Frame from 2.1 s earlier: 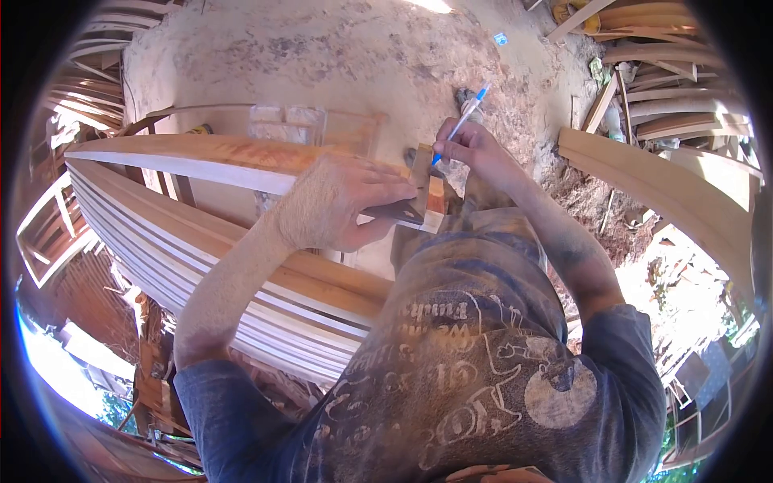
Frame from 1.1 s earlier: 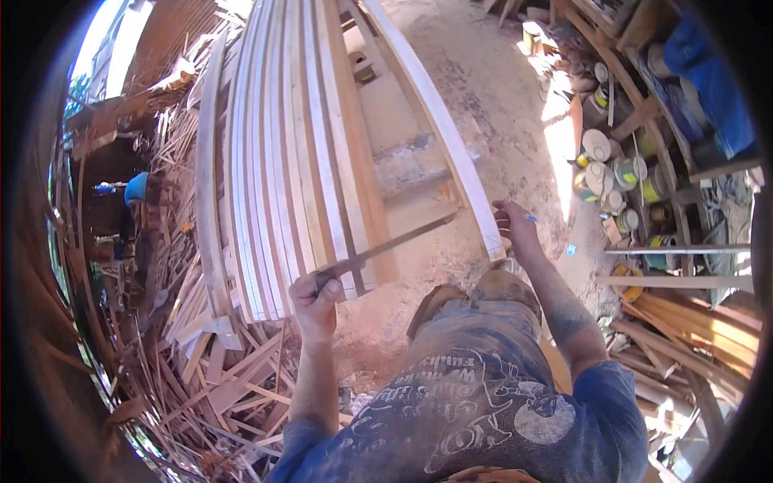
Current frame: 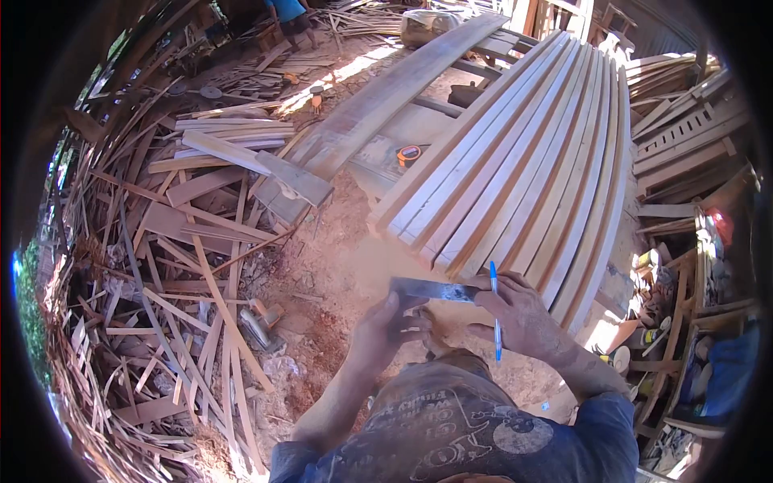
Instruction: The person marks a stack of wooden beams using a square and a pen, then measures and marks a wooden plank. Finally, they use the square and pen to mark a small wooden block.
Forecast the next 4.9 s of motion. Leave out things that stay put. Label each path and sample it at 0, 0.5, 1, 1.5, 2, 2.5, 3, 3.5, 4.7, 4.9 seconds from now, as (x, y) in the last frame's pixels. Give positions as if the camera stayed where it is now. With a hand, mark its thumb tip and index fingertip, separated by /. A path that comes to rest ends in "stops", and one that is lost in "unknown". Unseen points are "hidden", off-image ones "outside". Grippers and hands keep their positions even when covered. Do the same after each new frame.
blue and white ballpoint pen: (495, 310) (529, 175) (442, 148) (282, 114) (289, 89) (276, 85) hidden hidden hidden hidden
metal try square with black handle: (432, 291) (504, 150) (499, 157) (495, 163) stops
whitish grooved wooden plank: (227, 151) (227, 151) (227, 151) (227, 151) (227, 151) (227, 151) (227, 151) (227, 151) (215, 188) (217, 191)
left hand: (391, 296)/(414, 294) (285, 262)/(298, 262) (253, 317)/(254, 318) (243, 248)/(246, 247) (203, 246)/(204, 251) (235, 157)/(237, 162) (228, 132)/(227, 136) (228, 124)/(217, 134) (193, 153)/(181, 162) (202, 150)/(199, 157)
right hand: (480, 313)/(489, 296) (522, 174)/(523, 172) (433, 131)/(447, 133) (279, 100)/(289, 99) (286, 79)/(293, 83) (272, 84)/(275, 89) (319, 103)/(323, 111) (298, 65)/(301, 70) (294, 69)/(299, 70) (290, 74)/(294, 76)

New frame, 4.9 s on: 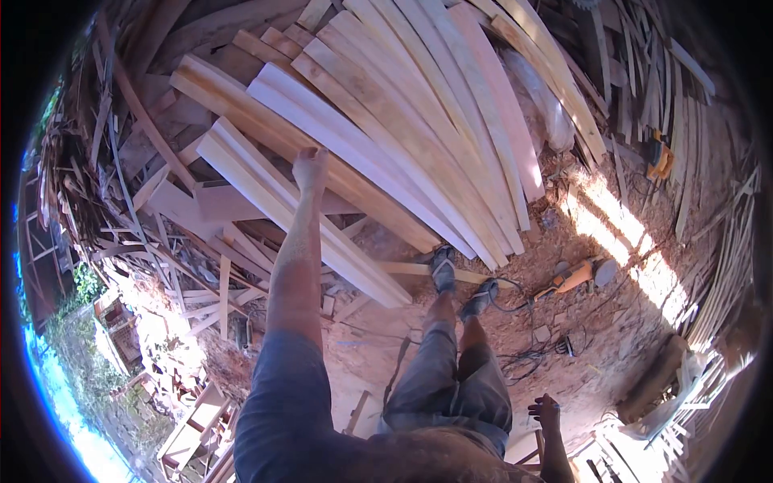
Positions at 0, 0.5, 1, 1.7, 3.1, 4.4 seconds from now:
short yellowish wooden plank: (405, 161) (405, 161) (414, 159) (535, 265) outside outside
left hand: (325, 152)/(311, 149) (362, 114)/(342, 115) (358, 111)/(353, 110) (508, 388)/(493, 368) outside outside
right hand: (546, 395)/(535, 400) (533, 421)/(523, 424) (519, 423)/(510, 425) (610, 355)/(596, 324) outside outside

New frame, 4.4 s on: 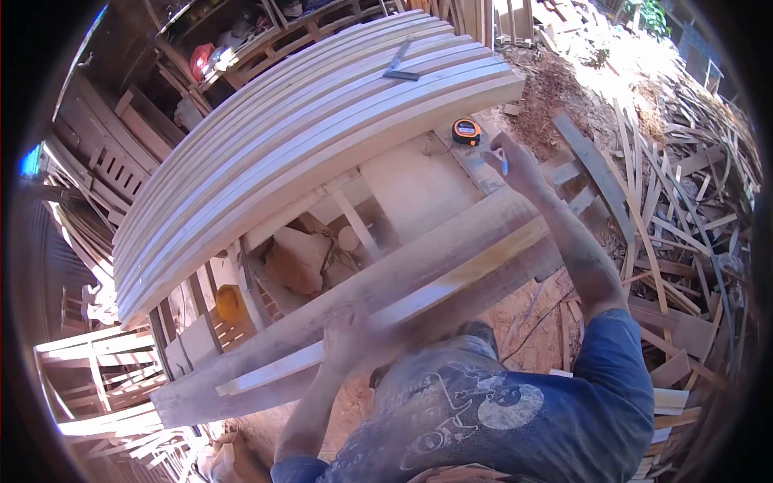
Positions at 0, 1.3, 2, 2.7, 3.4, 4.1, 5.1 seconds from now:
blue and white ballpoint pen: (504, 162) (254, 465) outside hidden hidden hidden (300, 455)
orange and black tape measure: (466, 132) (338, 423) outside hidden hidden hidden (353, 439)
short yellowish wooden plank: (405, 307) (420, 302) stops
left hand: (373, 330)/(363, 316) outside outside unknown
right hand: (487, 157)/(496, 148) (243, 473)/(260, 460) outside unknown

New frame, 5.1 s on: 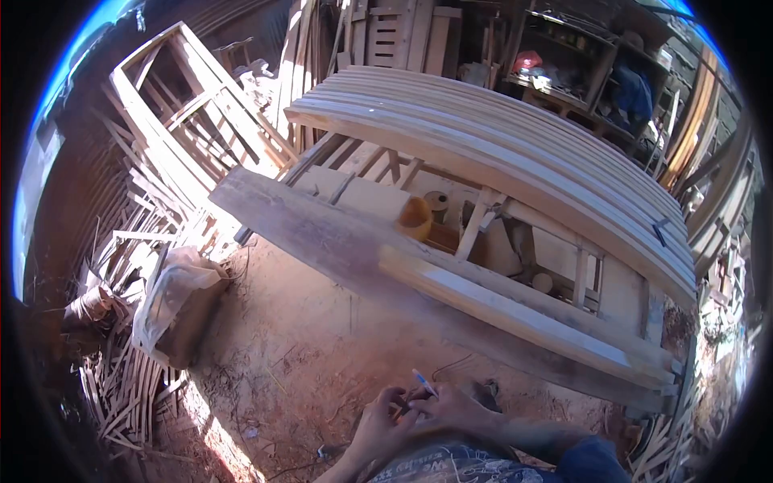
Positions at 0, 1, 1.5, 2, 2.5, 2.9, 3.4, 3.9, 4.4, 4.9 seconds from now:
blue and white ballpoint pen: (425, 383) (678, 386) hidden hidden hidden (688, 392) (682, 382) (681, 379) (683, 374) (688, 333)
orange and black tape measure: (401, 411) (458, 269) (390, 242) (363, 250) (371, 244) (445, 230) (433, 233) (430, 232) (429, 231) (371, 246)
left hand: (414, 413)/(401, 393) (365, 276)/(357, 273) (397, 253)/(391, 248) (379, 251)/(372, 248) (380, 251)/(375, 247) (375, 252)/(368, 248) (374, 252)/(366, 248) (376, 252)/(369, 248) stops
right hand: (408, 403)/(406, 403) (669, 379)/(669, 379) (664, 386)/(663, 388) (665, 384)/(664, 390) (665, 380)/(663, 384) (694, 381)/(681, 384) (677, 375)/(672, 381) (674, 374)/(670, 381) (675, 371)/(673, 377) (678, 323)/(676, 324)

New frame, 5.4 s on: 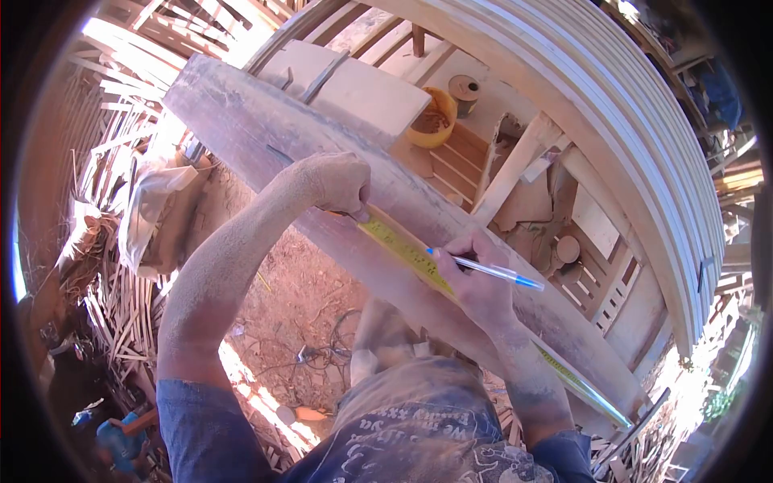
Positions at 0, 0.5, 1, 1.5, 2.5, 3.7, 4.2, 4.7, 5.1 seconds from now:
blue and white ballpoint pen: (483, 268) (450, 259) (446, 261) (466, 266) hidden (705, 289) (671, 373) (620, 444) (615, 439)
metal try square with black handle: (702, 275) (702, 275) (702, 275) (702, 275) (702, 275) (702, 275) (715, 295) (625, 419) (638, 419)
orange and black tape measure: (344, 208) (370, 223) (370, 226) (365, 222) (264, 225) (292, 181) (296, 188) stops
short yellowish wooden plank: (513, 320) (513, 320) (513, 320) (513, 320) (513, 320) (513, 320) (513, 320) (530, 337) (551, 338)
left hand: (357, 218)/(348, 207) (355, 217)/(351, 204) (355, 218)/(353, 201) (356, 216)/(353, 201) (275, 238)/(266, 225) (353, 212)/(326, 193) (500, 334)/(491, 308) (596, 431)/(611, 428) (609, 437)/(625, 433)
right hand: (439, 251)/(450, 254) (412, 234)/(419, 241) (410, 236)/(417, 243) (439, 231)/(436, 243) (614, 457)/(612, 448) (701, 291)/(697, 298) (710, 285)/(708, 283) (619, 435)/(622, 430) (616, 436)/(616, 430)

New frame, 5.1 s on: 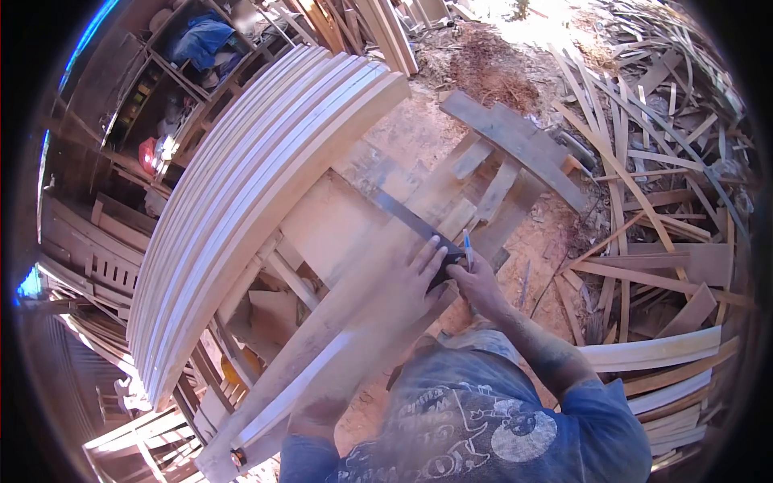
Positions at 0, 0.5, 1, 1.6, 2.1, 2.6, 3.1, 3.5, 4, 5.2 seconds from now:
blue and white ballpoint pen: (469, 251) (458, 238) (500, 228) (478, 238) (474, 239) (503, 249) (462, 251) (489, 236) (519, 218) (468, 200)
metal try square with black handle: (417, 225) (419, 214) (418, 215) (414, 213) (414, 213) (418, 213) (416, 230) (441, 206) (440, 200) (438, 196)
short yellowish wooden plank: (356, 328) (359, 333) (362, 336) (365, 340) (363, 340) (364, 338) (358, 339) (359, 335) (366, 342) (370, 343)
left hand: (437, 286)/(439, 250) (433, 283)/(439, 244) (437, 280)/(440, 246) (433, 283)/(438, 247) (435, 284)/(439, 246) (436, 278)/(439, 244) (428, 278)/(416, 263) (433, 265)/(446, 235) (442, 261)/(441, 238) (437, 260)/(441, 235)
right hand: (449, 263)/(447, 255) (446, 244)/(444, 258) (479, 218)/(472, 229) (459, 234)/(465, 232) (456, 234)/(459, 229) (481, 245)/(486, 250) (447, 263)/(446, 277) (476, 243)/(475, 250) (506, 202)/(493, 221) (453, 222)/(456, 217)

